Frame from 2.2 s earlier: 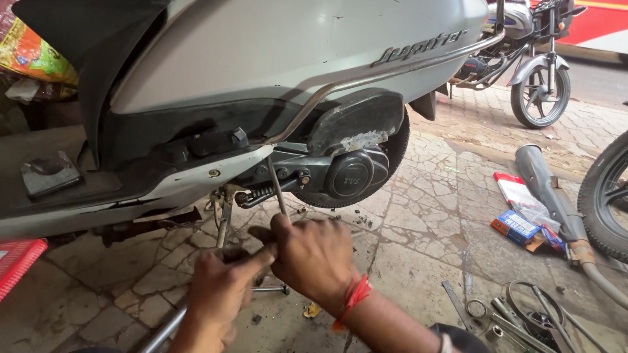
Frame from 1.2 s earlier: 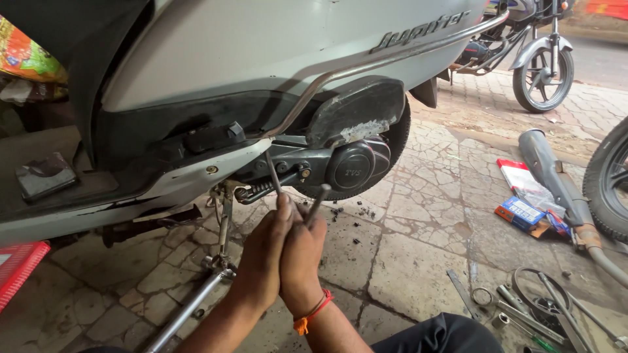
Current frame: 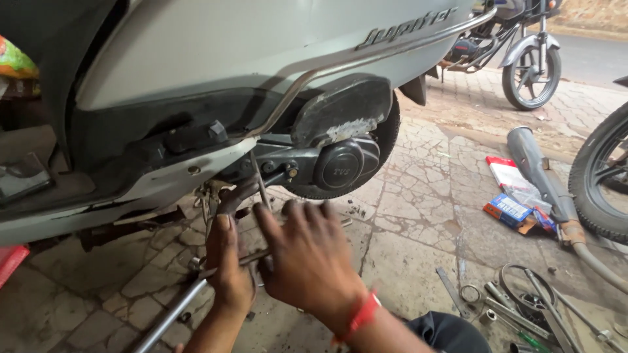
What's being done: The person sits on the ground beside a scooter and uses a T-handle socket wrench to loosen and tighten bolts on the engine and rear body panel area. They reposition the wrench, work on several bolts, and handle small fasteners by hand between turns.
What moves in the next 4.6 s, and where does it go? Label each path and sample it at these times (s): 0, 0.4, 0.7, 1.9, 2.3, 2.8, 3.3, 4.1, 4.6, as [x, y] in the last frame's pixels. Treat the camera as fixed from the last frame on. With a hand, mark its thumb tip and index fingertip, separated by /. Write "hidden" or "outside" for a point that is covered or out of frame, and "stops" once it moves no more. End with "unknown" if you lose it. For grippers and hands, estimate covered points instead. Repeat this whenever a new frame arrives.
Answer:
metal T-handle socket wrench: [267, 204] [268, 181] [265, 167] [266, 217] [257, 183] [265, 208] [268, 183] [278, 222] [279, 216]
left hand: [223, 218]/[233, 188] [275, 194]/[285, 204] [326, 214]/[320, 199] [191, 254]/[231, 243] [261, 187]/[259, 208] [293, 226]/[279, 186] [326, 230]/[298, 227] [171, 237]/[194, 244] [167, 237]/[194, 264]
right hand: [266, 257]/[263, 199] [262, 237]/[271, 238] [306, 204]/[289, 209] [268, 254]/[275, 244] [239, 248]/[248, 229] [252, 236]/[259, 240] [311, 217]/[285, 208] [312, 216]/[304, 212] [278, 243]/[290, 249]

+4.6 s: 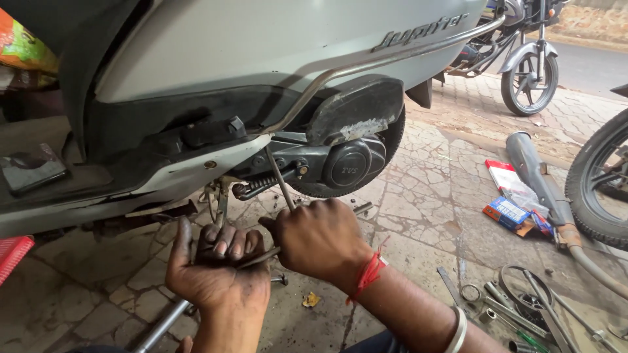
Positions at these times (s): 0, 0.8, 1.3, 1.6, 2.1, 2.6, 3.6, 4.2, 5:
left hand: [177, 221]/[205, 247] [398, 139]/[391, 170] [253, 226]/[286, 229] [238, 227]/[261, 213] [166, 204]/[198, 209] [152, 209]/[204, 237] [228, 210]/[215, 215] [186, 208]/[230, 210] [273, 163]/[306, 185]
right hand: [288, 228]/[298, 236] [274, 221]/[286, 205] [295, 173]/[294, 180] [298, 196]/[307, 204] [351, 216]/[358, 203] [279, 242]/[292, 237] [319, 182]/[287, 174] [277, 222]/[276, 195] [302, 200]/[292, 203]

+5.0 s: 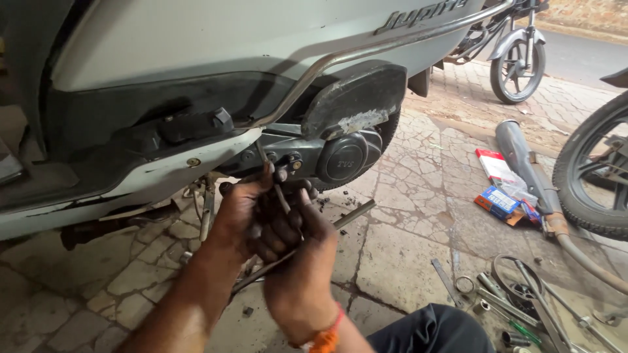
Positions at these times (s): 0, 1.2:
left hand: [268, 162]/[305, 185] [270, 165]/[281, 168]
right hand: [302, 202]/[292, 205] [312, 199]/[317, 203]

